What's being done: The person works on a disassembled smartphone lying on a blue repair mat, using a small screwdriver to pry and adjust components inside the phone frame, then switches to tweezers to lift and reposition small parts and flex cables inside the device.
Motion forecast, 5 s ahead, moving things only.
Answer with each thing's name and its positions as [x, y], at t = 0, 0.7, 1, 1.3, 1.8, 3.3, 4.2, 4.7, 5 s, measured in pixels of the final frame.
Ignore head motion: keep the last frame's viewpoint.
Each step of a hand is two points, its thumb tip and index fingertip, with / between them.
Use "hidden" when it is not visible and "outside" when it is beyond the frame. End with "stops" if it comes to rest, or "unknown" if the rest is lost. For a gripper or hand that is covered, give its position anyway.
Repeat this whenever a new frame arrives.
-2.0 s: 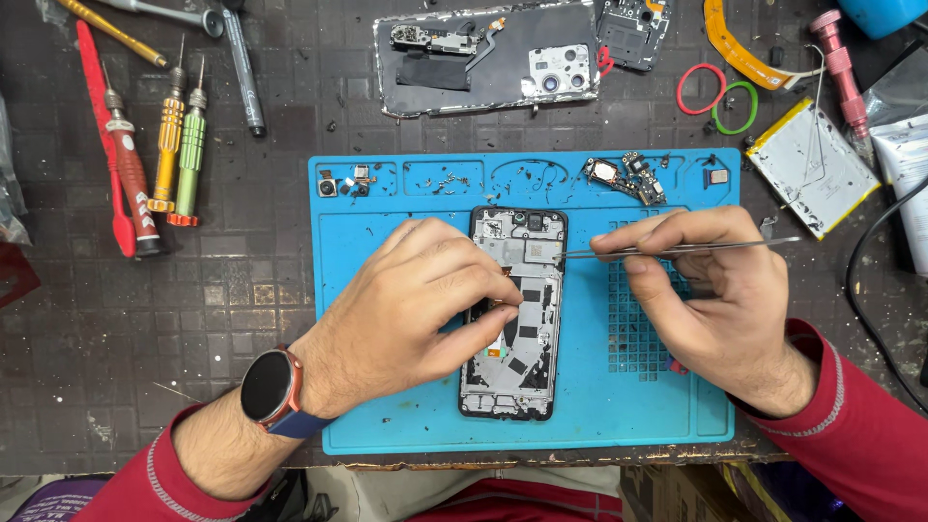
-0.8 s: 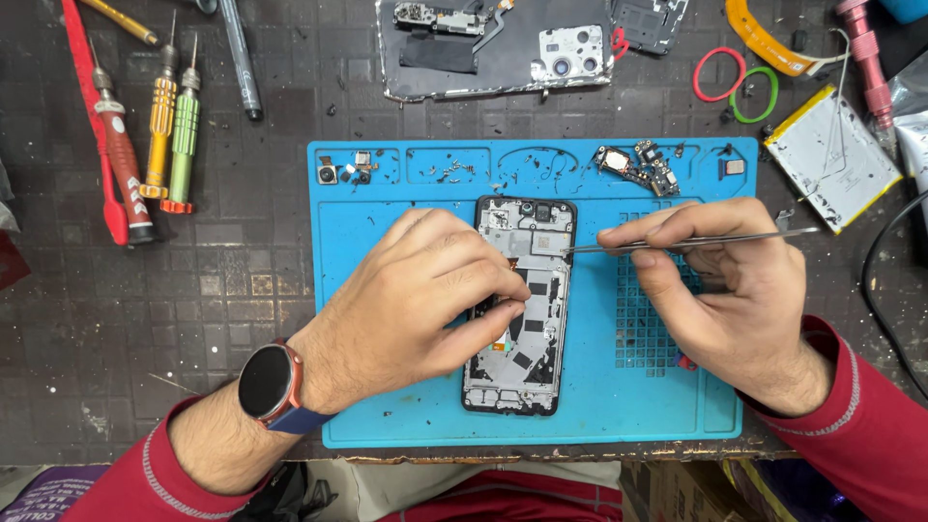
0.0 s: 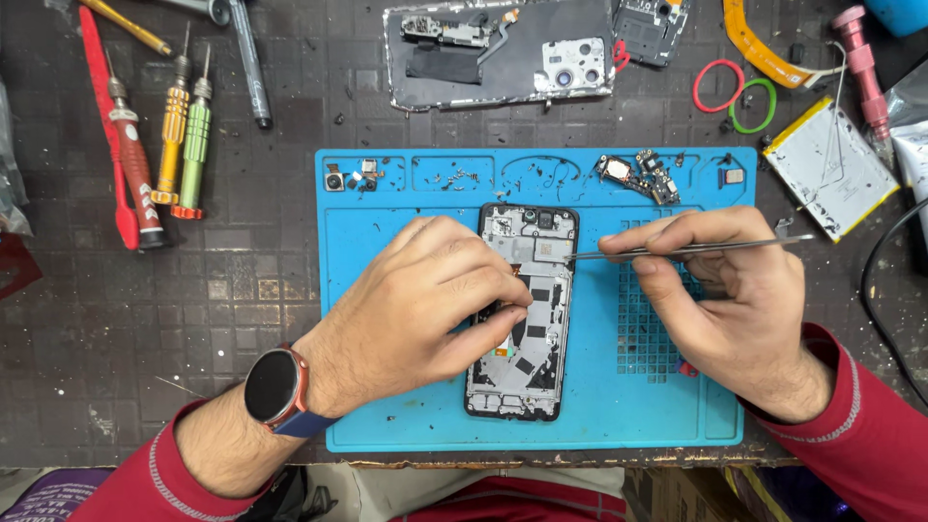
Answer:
disassembled smartphone frame: [522, 313] [522, 313] [522, 313] [522, 313] [521, 324] [523, 324] [522, 333] stops
metal tweezers: [695, 248] [695, 251] [683, 269] [674, 278] [665, 324] [672, 347] [668, 371] [668, 374] [661, 367]
left hand: [514, 321]/[515, 301] [512, 319]/[510, 302] [512, 321]/[513, 301] [512, 307]/[517, 238] [507, 293]/[477, 216] [505, 294]/[475, 218] [520, 327]/[522, 298] [503, 332]/[502, 317] [495, 327]/[489, 312]
right hand: [643, 258]/[664, 234] [644, 263]/[670, 236] [634, 295]/[658, 253] [632, 309]/[663, 263] [600, 343]/[633, 300] [601, 339]/[633, 313] [618, 377]/[652, 345] [612, 376]/[645, 347] [602, 366]/[649, 343]

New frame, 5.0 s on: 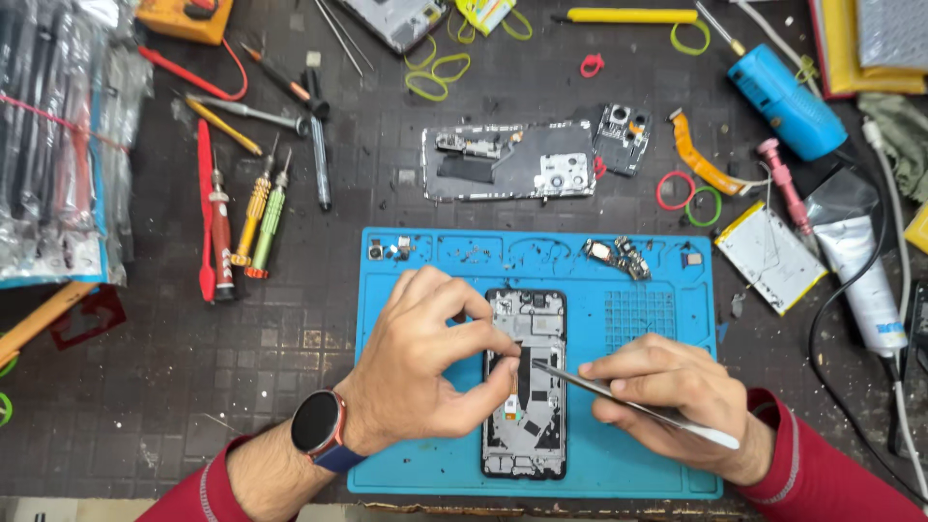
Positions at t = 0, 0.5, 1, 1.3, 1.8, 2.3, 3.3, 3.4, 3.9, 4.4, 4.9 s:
left hand: [506, 366]/[502, 354] [492, 347]/[490, 340] [486, 344]/[481, 338] [490, 335]/[474, 333] [497, 332]/[473, 336] [492, 331]/[470, 335] [487, 329]/[485, 321] [496, 335]/[488, 325] [504, 330]/[464, 330] [493, 324]/[453, 333] [388, 297]/[344, 187]
right hand: [590, 405]/[624, 384] [589, 409]/[621, 384] [589, 406]/[621, 381] [589, 405]/[621, 380] [590, 401]/[621, 379] [589, 395]/[621, 373] stops

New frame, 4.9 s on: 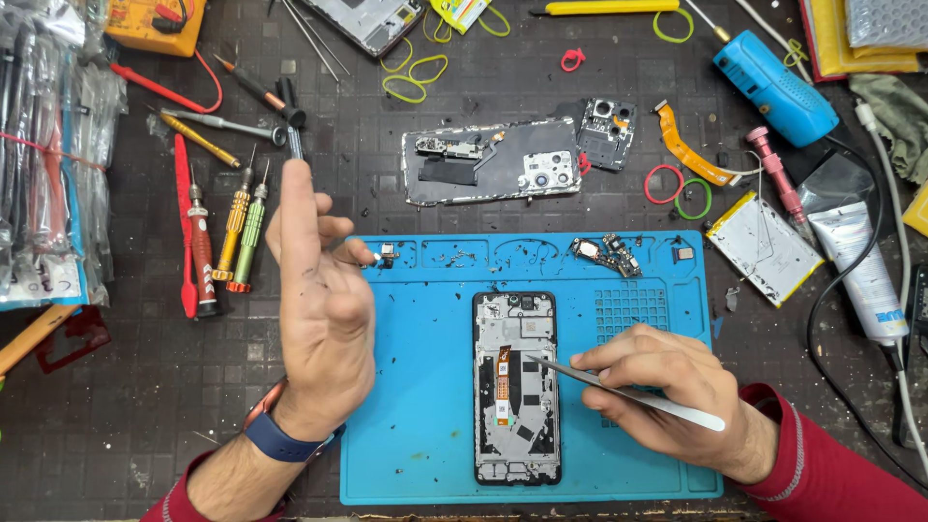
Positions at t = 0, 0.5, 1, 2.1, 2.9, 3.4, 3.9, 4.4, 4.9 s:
disassembled smartphone frame: [516, 387] [516, 387] [516, 387] [516, 387] [509, 350] [487, 340] [483, 353] stops
metal tweezers: [625, 391] [689, 389] [631, 368] [643, 307] [696, 328] [672, 325] [669, 293] [634, 317] [641, 316]
left hand: [355, 313]/[308, 199] [499, 399]/[520, 366] [482, 336]/[489, 289] [511, 398]/[499, 376] [448, 359]/[458, 349] [503, 401]/[490, 316] [479, 401]/[496, 331] [472, 402]/[491, 343] [474, 400]/[492, 339]
right hand: [582, 396]/[613, 371] [660, 406]/[654, 389] [620, 360]/[629, 364] [598, 330]/[606, 311] [642, 318]/[649, 312] [607, 325]/[622, 308] [607, 317]/[622, 293] [591, 349]/[599, 323] [587, 348]/[598, 323]

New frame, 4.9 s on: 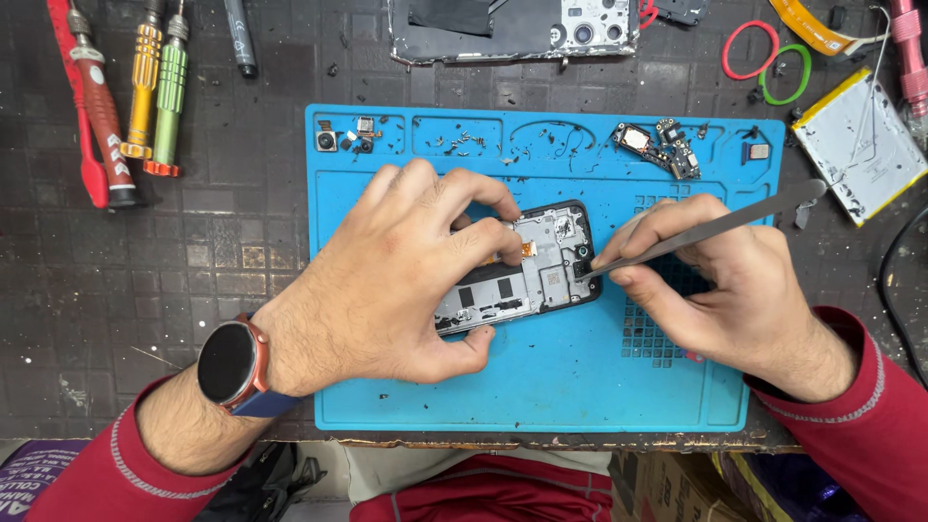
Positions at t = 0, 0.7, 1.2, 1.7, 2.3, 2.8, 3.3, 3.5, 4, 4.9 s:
metal tweezers: [702, 232] [714, 231] [713, 243] [721, 237] [691, 238] [683, 237] [687, 244] [691, 246] [704, 236] [694, 257]
left hand: [474, 329]/[503, 255] [475, 328]/[500, 253] [478, 326]/[497, 253] [478, 328]/[503, 256] [474, 333]/[509, 269] [476, 330]/[511, 266] [476, 333]/[507, 274] stops
right hand: [620, 271]/[641, 239] [627, 273]/[656, 248] [621, 279]/[651, 257] [625, 271]/[658, 246] [614, 291]/[617, 265] [610, 299]/[612, 267] [607, 300]/[616, 271] [608, 299]/[619, 274] [617, 288]/[626, 268] [604, 303]/[615, 276]

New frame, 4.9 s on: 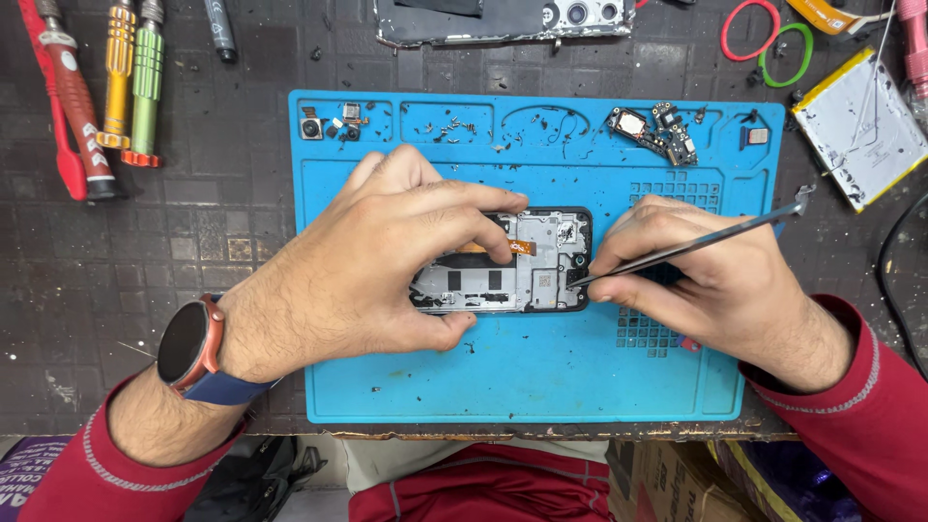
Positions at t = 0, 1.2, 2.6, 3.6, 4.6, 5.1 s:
metal tweezers: [686, 245] [707, 227] [675, 333] [686, 333] [744, 267] [730, 209]
left hand: [464, 324]/[495, 265] [461, 325]/[492, 266] [510, 322]/[506, 318] [479, 298]/[455, 312] [428, 200]/[408, 200] [513, 335]/[515, 201]
right hand: [596, 293]/[606, 265] [612, 282]/[619, 264] [585, 346]/[603, 325] [600, 347]/[625, 325] [642, 246]/[667, 224] [628, 236]/[644, 208]

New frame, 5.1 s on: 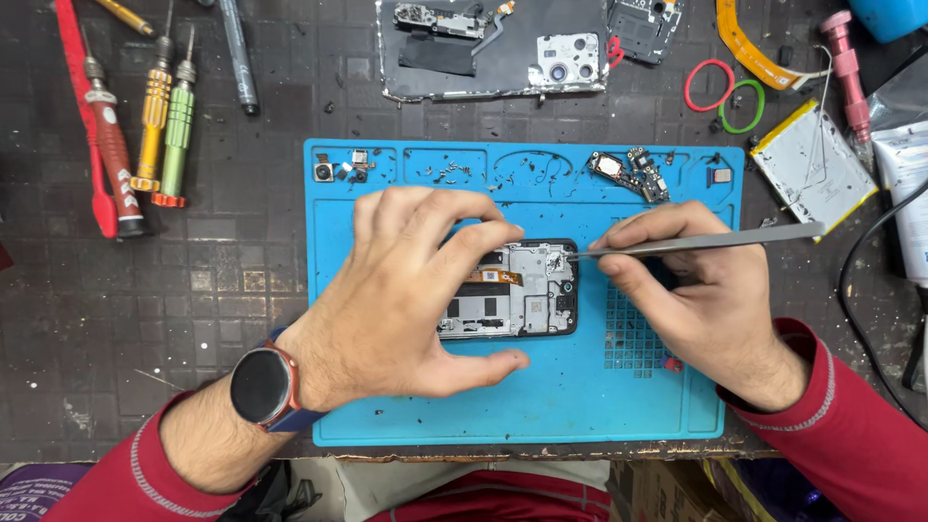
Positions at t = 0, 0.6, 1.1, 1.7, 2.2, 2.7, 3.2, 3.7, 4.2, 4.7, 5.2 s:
metal tweezers: [696, 242] [686, 260] [674, 259] [683, 251] [682, 263] [690, 245] [685, 239] stops
right hand: [609, 266]/[622, 241] [598, 272]/[612, 256] [591, 272]/[607, 259] [595, 272]/[613, 259] [595, 274]/[611, 260] [600, 266]/[614, 249] stops

